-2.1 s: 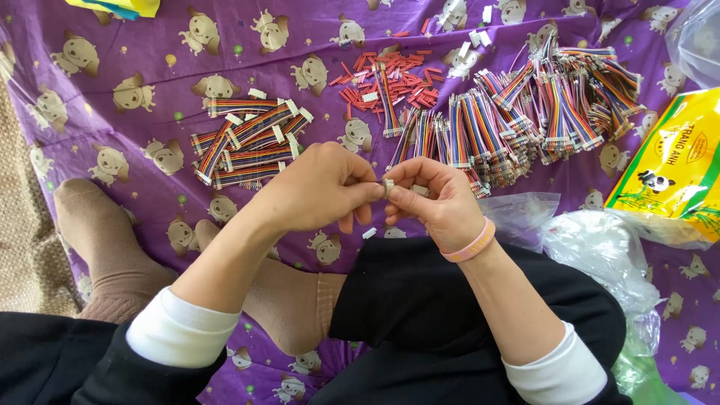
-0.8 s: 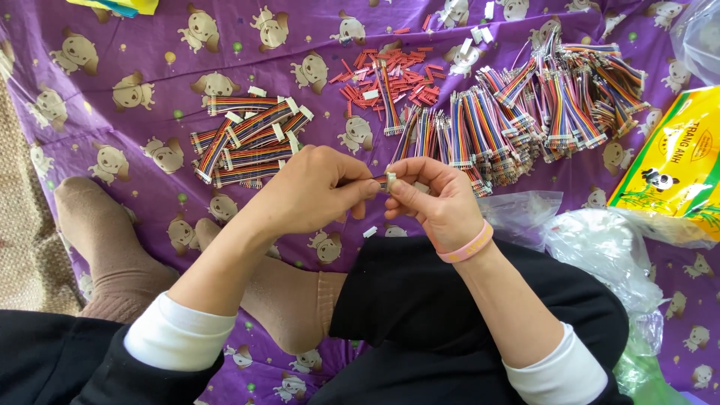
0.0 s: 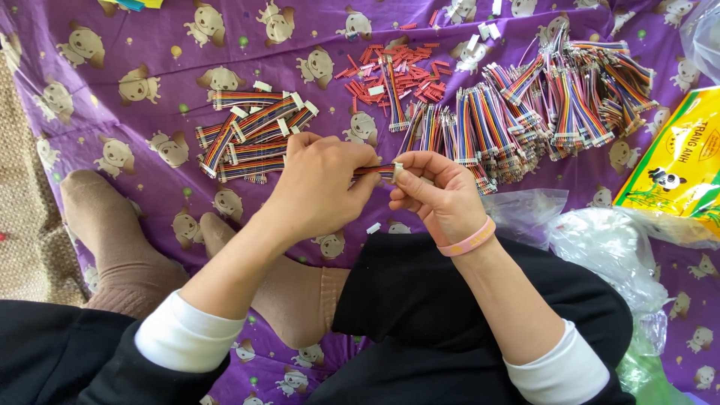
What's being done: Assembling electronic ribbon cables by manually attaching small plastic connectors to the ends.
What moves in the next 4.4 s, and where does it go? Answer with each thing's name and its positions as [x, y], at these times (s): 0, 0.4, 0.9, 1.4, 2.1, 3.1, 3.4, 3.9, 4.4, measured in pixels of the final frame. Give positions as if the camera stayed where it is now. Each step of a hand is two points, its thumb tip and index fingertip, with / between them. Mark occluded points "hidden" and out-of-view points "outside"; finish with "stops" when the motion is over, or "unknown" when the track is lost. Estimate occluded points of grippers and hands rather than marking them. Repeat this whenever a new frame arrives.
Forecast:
rainbow ribbon cable: [369, 171] [370, 173] [276, 137] stops
white plastic connector: [398, 171] [398, 171] [307, 116] stops
rainbow ribbon cable: hidden hidden [462, 138] [430, 157] [393, 142] [411, 179] [387, 164] [394, 184] [396, 205]
white plastic connector: hidden hidden hidden hidden hidden hidden [426, 170] [404, 168] [406, 201]
white plastic connector: hidden hidden hidden hidden hidden hidden [427, 184] [426, 200] [427, 211]
left hand: [373, 176]/[366, 182] [377, 178]/[373, 186] [370, 172]/[372, 153] [425, 161]/[437, 162] [411, 157]/[420, 177] [421, 187]/[426, 196] [389, 168]/[398, 169] [392, 187]/[402, 194] [394, 212]/[406, 214]
right hand: [403, 172]/[398, 161] [402, 172]/[398, 162] [462, 167]/[479, 167] [472, 155]/[471, 134] [402, 188]/[391, 194] [420, 166]/[418, 175] [429, 171]/[409, 137] [418, 170]/[401, 161] [412, 187]/[395, 186]

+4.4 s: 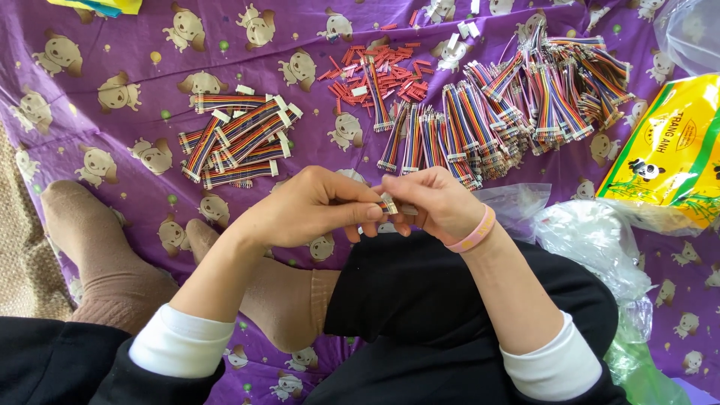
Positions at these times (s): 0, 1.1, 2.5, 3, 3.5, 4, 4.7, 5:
rainbow ribbon cable: [377, 205] [343, 213] [366, 187] [364, 189] [363, 179] [363, 180] [360, 173] [362, 171]
white plastic connector: [388, 200] [382, 196] [378, 184] [376, 189] [379, 179] [376, 182] [379, 175] [379, 174]
left hand: [375, 212]/[387, 214] [362, 207]/[370, 214] [360, 192]/[367, 208] [357, 194]/[351, 214] [355, 189]/[346, 212] [351, 188]/[349, 213] [359, 177]/[356, 180] [362, 176]/[358, 188]
right hand: [393, 186]/[376, 185] [396, 201]/[386, 182] [383, 188]/[379, 173] [381, 192]/[377, 177] [384, 183]/[380, 168] [380, 184]/[378, 173] [385, 178]/[381, 166] [385, 176]/[380, 165]

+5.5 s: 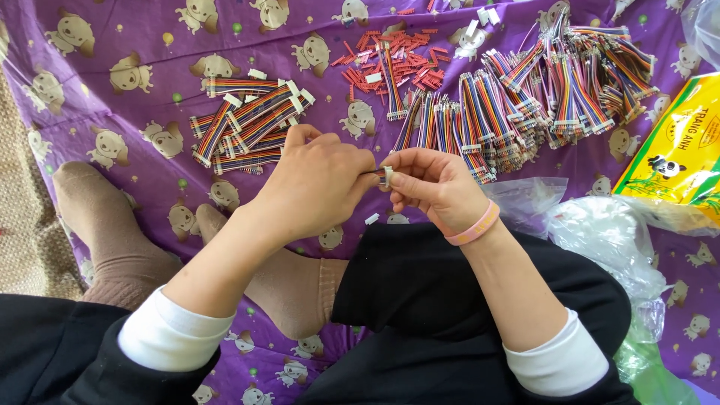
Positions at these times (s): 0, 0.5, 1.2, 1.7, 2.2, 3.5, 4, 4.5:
rainbow ribbon cable: [371, 172] [378, 169] [291, 127] stops
white plastic connector: [387, 175] [391, 170] [324, 109] stops
rainbow ribbon cable: hidden hidden [477, 128] [410, 123] [380, 169] [390, 209] [383, 172] [386, 194]
white plastic connector: hidden hidden hidden hidden hidden hidden [409, 173] [395, 186]
left hand: [367, 175]/[361, 182] [379, 173]/[372, 182] [374, 162]/[380, 147] [424, 149]/[444, 158] [371, 115]/[397, 114] [420, 181]/[429, 191] [385, 178]/[394, 177] [389, 207]/[399, 205]
right hand: [393, 177]/[387, 164] [397, 172]/[393, 161] [494, 147]/[493, 149] [423, 170]/[413, 176] [389, 202]/[383, 204] [414, 157]/[412, 164] [420, 177]/[403, 128] [405, 193]/[391, 181]

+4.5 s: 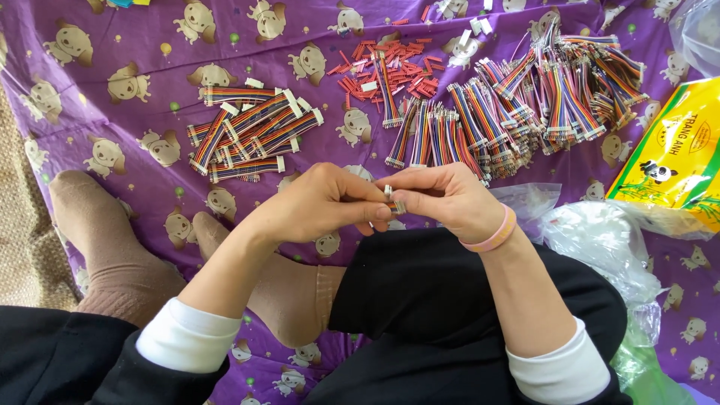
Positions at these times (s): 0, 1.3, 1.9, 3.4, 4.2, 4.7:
rainbow ribbon cable: [380, 200] [357, 204] [386, 177] [383, 167] [372, 160] [369, 167]
white plastic connector: [389, 192] [397, 190] [396, 173] [397, 165] [396, 161] [392, 166]
left hand: [383, 213]/[393, 211] [376, 201]/[382, 209] [379, 184]/[381, 202] [372, 170]/[378, 188] [370, 162]/[362, 170] [373, 170]/[363, 180]
right hand: [398, 198]/[385, 187] [408, 194]/[398, 176] [400, 177]/[397, 162] [397, 168]/[395, 154] [405, 162]/[399, 149] [399, 165]/[393, 154]

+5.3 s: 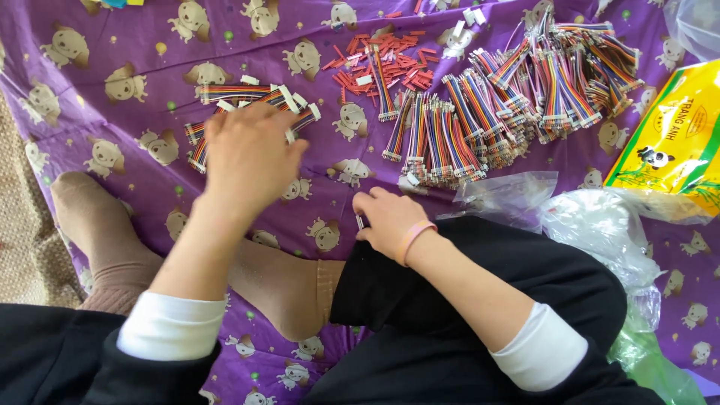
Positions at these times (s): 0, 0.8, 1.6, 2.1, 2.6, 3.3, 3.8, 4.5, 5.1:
rainbow ribbon cable: [309, 171] [247, 176] stops
rainbow ribbon cable: hidden [384, 119] [378, 137] [352, 175] [368, 207] [361, 156] [369, 189] [363, 186] [329, 199]
white plastic connector: [360, 222] [393, 171] hidden hidden hidden [389, 151] [375, 183] stops
left hand: [298, 144]/[292, 123] [360, 144]/[357, 142] [389, 160]/[403, 170] [363, 131]/[377, 134] [399, 178]/[399, 202] [362, 162]/[374, 159] [368, 194]/[380, 198] [358, 193]/[365, 202] [353, 190]/[365, 201]
right hand: [362, 235]/[363, 214] [390, 158]/[380, 153] [377, 179]/[383, 204] [387, 175]/[380, 178] [390, 153]/[386, 160] [399, 155]/[388, 121] [381, 186]/[367, 171] [394, 176]/[381, 165] [388, 180]/[379, 165]

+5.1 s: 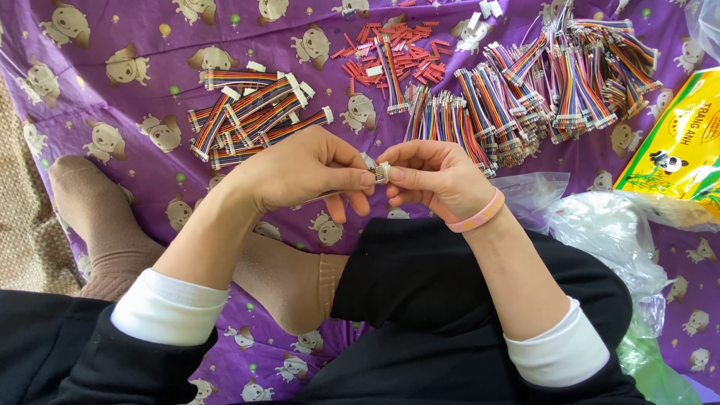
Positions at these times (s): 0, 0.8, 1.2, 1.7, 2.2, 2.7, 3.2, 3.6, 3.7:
rainbow ribbon cable: [338, 191] [342, 196] [369, 176] [369, 167] [371, 161] [369, 161] [371, 158] [361, 151] [326, 114]
white plastic connector: [384, 172] [382, 178] [380, 172] [383, 165] [385, 161] [382, 162] [385, 158] [376, 156] [341, 112]
left hand: [364, 182]/[374, 193] [362, 190]/[372, 200] [361, 182]/[368, 199] [355, 177]/[356, 192] [362, 167]/[363, 187] [356, 168]/[351, 187] [361, 167]/[361, 185] [356, 154]/[351, 157] [323, 127]/[320, 121]
right hand: [397, 173]/[388, 158] [390, 176]/[382, 164] [389, 172]/[383, 160] [391, 164]/[387, 152] [388, 163]/[384, 151] [385, 165]/[380, 154] [391, 160]/[387, 149] [391, 160]/[384, 144] [411, 161]/[403, 144]

